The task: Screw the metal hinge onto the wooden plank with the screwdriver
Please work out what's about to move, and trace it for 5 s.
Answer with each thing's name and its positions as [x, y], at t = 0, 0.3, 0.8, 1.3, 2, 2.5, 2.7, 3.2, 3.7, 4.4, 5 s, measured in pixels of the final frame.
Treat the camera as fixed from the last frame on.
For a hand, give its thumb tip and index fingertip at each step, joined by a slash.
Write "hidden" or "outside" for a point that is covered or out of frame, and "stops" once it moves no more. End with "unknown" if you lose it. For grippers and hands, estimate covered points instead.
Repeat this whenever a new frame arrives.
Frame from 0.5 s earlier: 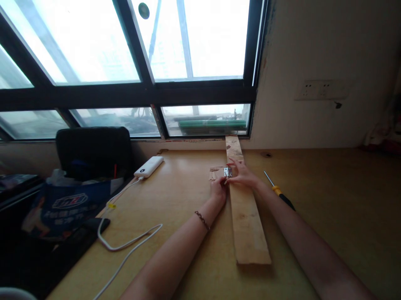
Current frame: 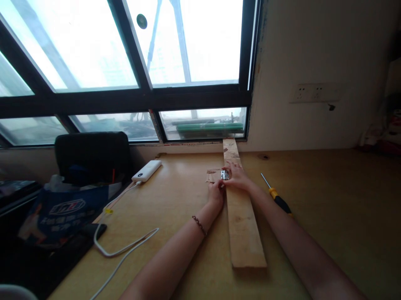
yellow and black screwdriver: [275, 194] [275, 194] [279, 194] [260, 151] [200, 151] [204, 151] [205, 151] [206, 151] [210, 150] [209, 149] [219, 153]
left hand: [222, 180]/[221, 179] [231, 182]/[218, 170] [297, 200]/[301, 204] [272, 154]/[269, 149] [209, 146]/[201, 144] [213, 146]/[204, 144] [213, 146]/[205, 144] [216, 146]/[207, 144] [220, 145]/[215, 144] [213, 150]/[208, 141] [224, 157]/[222, 144]

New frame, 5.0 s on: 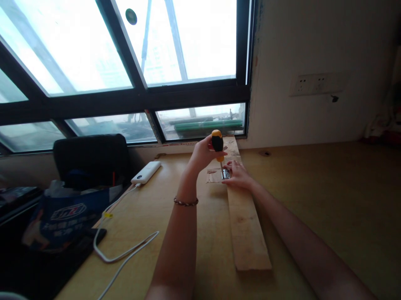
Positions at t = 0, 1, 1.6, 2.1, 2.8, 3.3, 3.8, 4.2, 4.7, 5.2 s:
yellow and black screwdriver: [219, 152] [214, 146] [212, 144] [213, 144] [219, 147] [221, 152] [221, 152] [222, 152] [225, 151] [217, 143]
left hand: [223, 156]/[221, 142] [222, 150]/[215, 140] [220, 149]/[213, 141] [222, 149]/[214, 141] [226, 150]/[219, 142] [230, 152]/[222, 147] unknown

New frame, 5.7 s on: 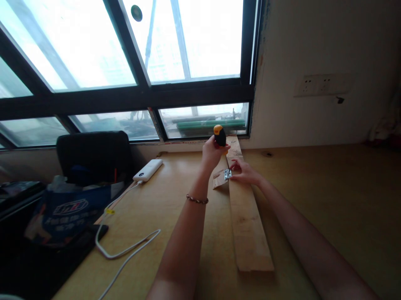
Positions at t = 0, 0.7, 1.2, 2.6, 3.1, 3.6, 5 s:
yellow and black screwdriver: [222, 145] [222, 146] [224, 145] [223, 147] [220, 146] [225, 149] [215, 151]
left hand: [230, 147]/[224, 142] [231, 147]/[224, 143] [234, 147]/[226, 142] [230, 149]/[224, 141] [229, 150]/[221, 146] [231, 153]/[224, 143] [224, 155]/[217, 148]
right hand: [231, 178]/[230, 161] [231, 179]/[230, 161] [231, 179]/[230, 161] [231, 178]/[230, 162] [231, 178]/[230, 162] [228, 181]/[227, 162] [222, 183]/[225, 167]

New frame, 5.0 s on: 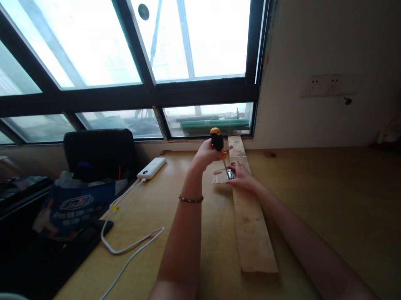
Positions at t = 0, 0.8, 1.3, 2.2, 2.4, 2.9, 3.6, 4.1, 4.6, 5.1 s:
yellow and black screwdriver: [220, 150] [221, 151] [216, 146] [217, 146] [216, 147] [220, 147] [232, 194] [351, 233] [340, 285] [278, 196]
metal hinge: [231, 173] [231, 173] [230, 173] [230, 174] [231, 173] [230, 174] [233, 173] [236, 183] stops
left hand: [229, 154]/[222, 147] [231, 153]/[223, 145] [225, 144]/[217, 141] [224, 147]/[218, 143] [225, 149]/[217, 145] [228, 152]/[223, 142] [231, 191]/[231, 178] unknown

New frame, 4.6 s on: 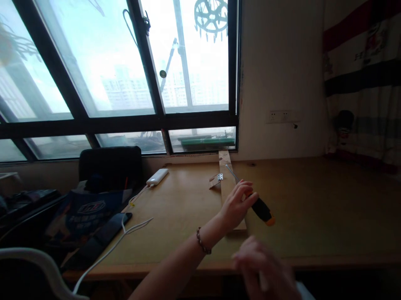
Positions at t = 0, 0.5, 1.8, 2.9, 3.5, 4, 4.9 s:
yellow and black screwdriver: [252, 198] [244, 182] [255, 191] stops
small wooden piece: [214, 182] [214, 182] [214, 182] [211, 177] [227, 175] [228, 174] [216, 171]
left hand: [252, 199]/[261, 197] [235, 187]/[229, 173] [225, 193]/[225, 190] [216, 185]/[211, 177] [221, 183]/[220, 177] [222, 183]/[223, 178] [225, 185]/[220, 177]

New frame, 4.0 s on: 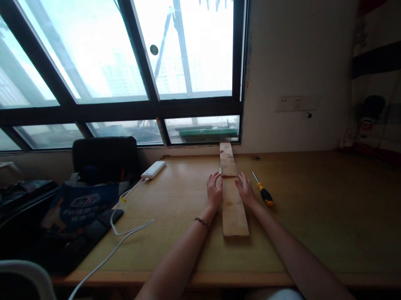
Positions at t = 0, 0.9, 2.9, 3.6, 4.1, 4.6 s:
long wooden plank: [232, 191] [232, 191] [259, 183] [302, 143] [298, 148] [299, 147]
metal hinge: [221, 171] [222, 172] [244, 161] [289, 138] stops
small wooden piece: [229, 170] [215, 166] [231, 164] [277, 140] stops
left hand: [222, 181]/[223, 175] [225, 182]/[220, 173] [254, 187]/[249, 179] [320, 191]/[305, 177] [309, 203]/[302, 188] [288, 199]/[287, 186]
right hand: [236, 181]/[240, 172] [235, 182]/[240, 172] [269, 193]/[264, 194] [309, 163]/[305, 167] [305, 162]/[302, 166] unknown

